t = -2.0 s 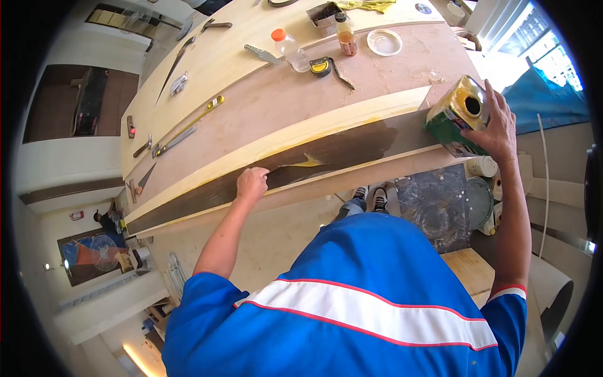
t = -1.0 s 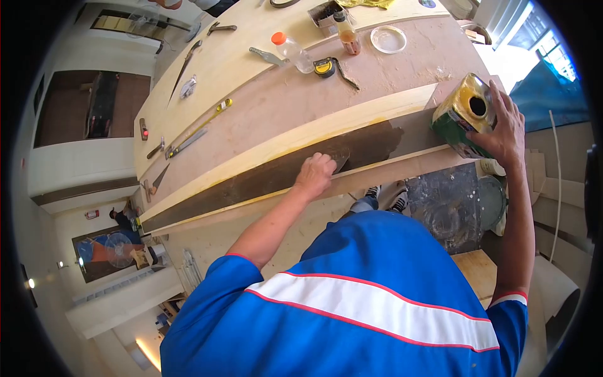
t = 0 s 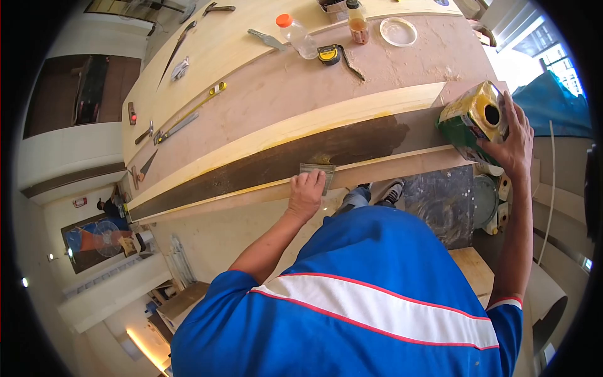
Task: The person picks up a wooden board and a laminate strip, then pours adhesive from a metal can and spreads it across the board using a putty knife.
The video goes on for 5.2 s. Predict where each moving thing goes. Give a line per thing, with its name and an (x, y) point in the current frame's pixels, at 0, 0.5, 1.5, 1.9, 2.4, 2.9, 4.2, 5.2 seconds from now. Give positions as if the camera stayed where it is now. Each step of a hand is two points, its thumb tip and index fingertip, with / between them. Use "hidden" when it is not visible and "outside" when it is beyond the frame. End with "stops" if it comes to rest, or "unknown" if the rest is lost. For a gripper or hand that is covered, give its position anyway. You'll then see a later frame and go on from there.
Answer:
green and gold metal adhesive can: (474, 122) (478, 122) (481, 252) (472, 253) (471, 259) (471, 257) (468, 259) (465, 257)
flat metal putty knife: (318, 175) (281, 165) (442, 122) (494, 113) (476, 139) (454, 167) (433, 111) (466, 113)
left hand: (319, 186)/(323, 173) (280, 174)/(279, 173) (480, 128)/(474, 130) (489, 116)/(484, 114) (443, 144)/(442, 142) (445, 177)/(447, 173) (438, 112)/(438, 108) (469, 110)/(466, 105)
right hand: (491, 142)/(507, 91) (491, 142)/(509, 93) (473, 262)/(507, 261) (460, 265)/(495, 263) (458, 269)/(492, 267) (459, 267)/(491, 266) (458, 269)/(488, 268) (454, 265)/(485, 267)

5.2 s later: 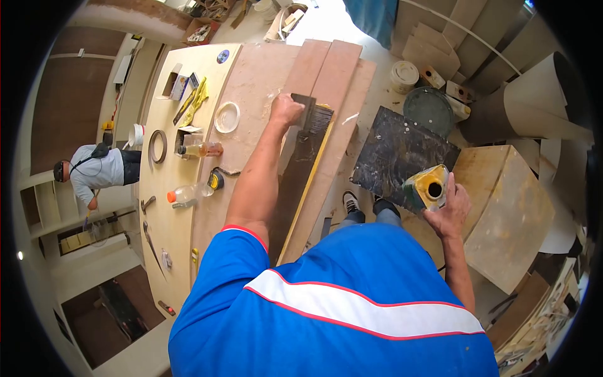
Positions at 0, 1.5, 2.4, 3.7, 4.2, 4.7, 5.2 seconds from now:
green and gold metal adhesive can: (426, 190) (416, 193) (414, 193) (406, 194) (402, 190) (406, 181) (406, 180)
flat metal putty knife: (302, 109) (314, 119) (288, 168) (287, 164) (264, 252) (294, 170) (284, 169)
left hand: (300, 106)/(297, 105) (302, 119)/(303, 121) (281, 180)/(283, 181) (276, 169)/(277, 172) (257, 246)/(259, 246) (282, 156)/(282, 156) (272, 172)/(272, 171)
right hand: (427, 206)/(453, 173) (422, 211)/(443, 176) (419, 209)/(439, 174) (412, 210)/(429, 173) (408, 204)/(425, 167) (413, 198)/(427, 161) (413, 197)/(426, 159)

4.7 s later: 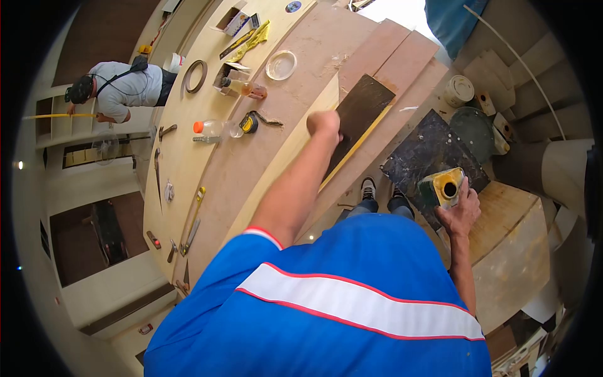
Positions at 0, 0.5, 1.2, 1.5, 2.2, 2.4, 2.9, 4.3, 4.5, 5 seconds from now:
green and gold metal adhesive can: (442, 188) (443, 187) (431, 189) (431, 190) (433, 193) (433, 194) (433, 196) (432, 205) (428, 201) (434, 186)
flat metal putty knife: (339, 138) (326, 133) (323, 142) (254, 202) hidden hidden hidden (288, 188) (275, 204) (274, 203)
left hand: (332, 120)/(332, 120) (314, 133)/(314, 132) (318, 141)/(315, 141) (258, 204)/(257, 206) (309, 152)/(311, 154) (344, 111)/(344, 114) (324, 124)/(325, 126) (282, 191)/(281, 192) (268, 206)/(269, 206) (296, 202)/(297, 202)
right hand: (443, 206)/(468, 177) (443, 206)/(467, 175) (436, 205)/(457, 170) (434, 205)/(454, 170) (435, 208)/(458, 177) (435, 210)/(458, 178) (435, 211)/(461, 180) (432, 221)/(459, 194) (430, 217)/(456, 188) (432, 204)/(455, 174)

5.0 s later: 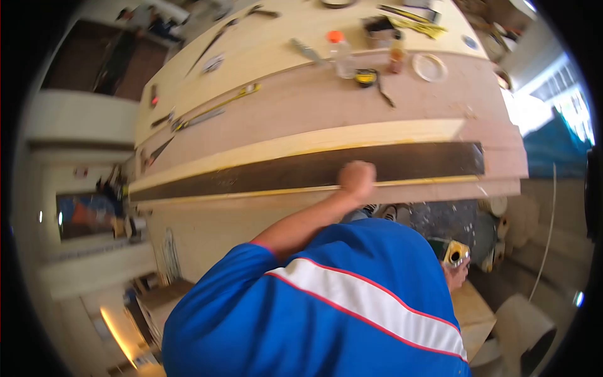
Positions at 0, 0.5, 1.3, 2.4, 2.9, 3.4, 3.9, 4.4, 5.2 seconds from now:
green and gold metal adhesive can: (452, 254) (453, 251) (398, 261) (408, 276) (400, 271) (391, 265) (381, 274) (391, 283) (395, 268)
left hand: (366, 180)/(365, 179) (330, 166)/(329, 164) (206, 177)/(207, 178) (222, 173)/(223, 174) (346, 173)/(348, 172) (202, 190)/(202, 188) (310, 182)/(309, 182) (329, 187)/(328, 185) (317, 187)/(314, 187)
right hand: (441, 264)/(471, 258) (440, 263)/(467, 257) (386, 275)/(390, 266) (391, 284)/(417, 286) (385, 268)/(414, 266) (380, 275)/(413, 274) (371, 283)/(404, 284) (384, 293)/(401, 291) (383, 278)/(412, 276)

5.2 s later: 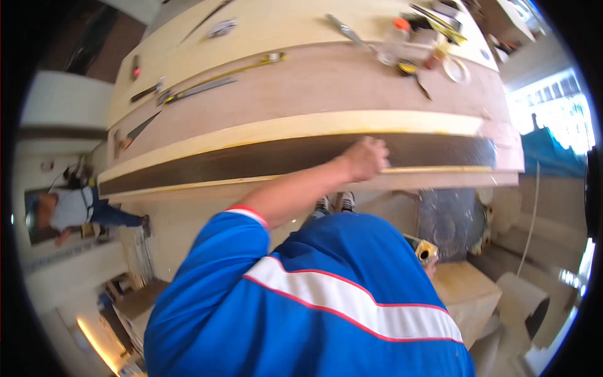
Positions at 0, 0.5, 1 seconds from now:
left hand: (378, 168)/(375, 168) (294, 170)/(292, 172) (201, 166)/(201, 165)
right hand: (412, 262)/(438, 257) (408, 235)/(432, 224) (361, 222)/(389, 205)

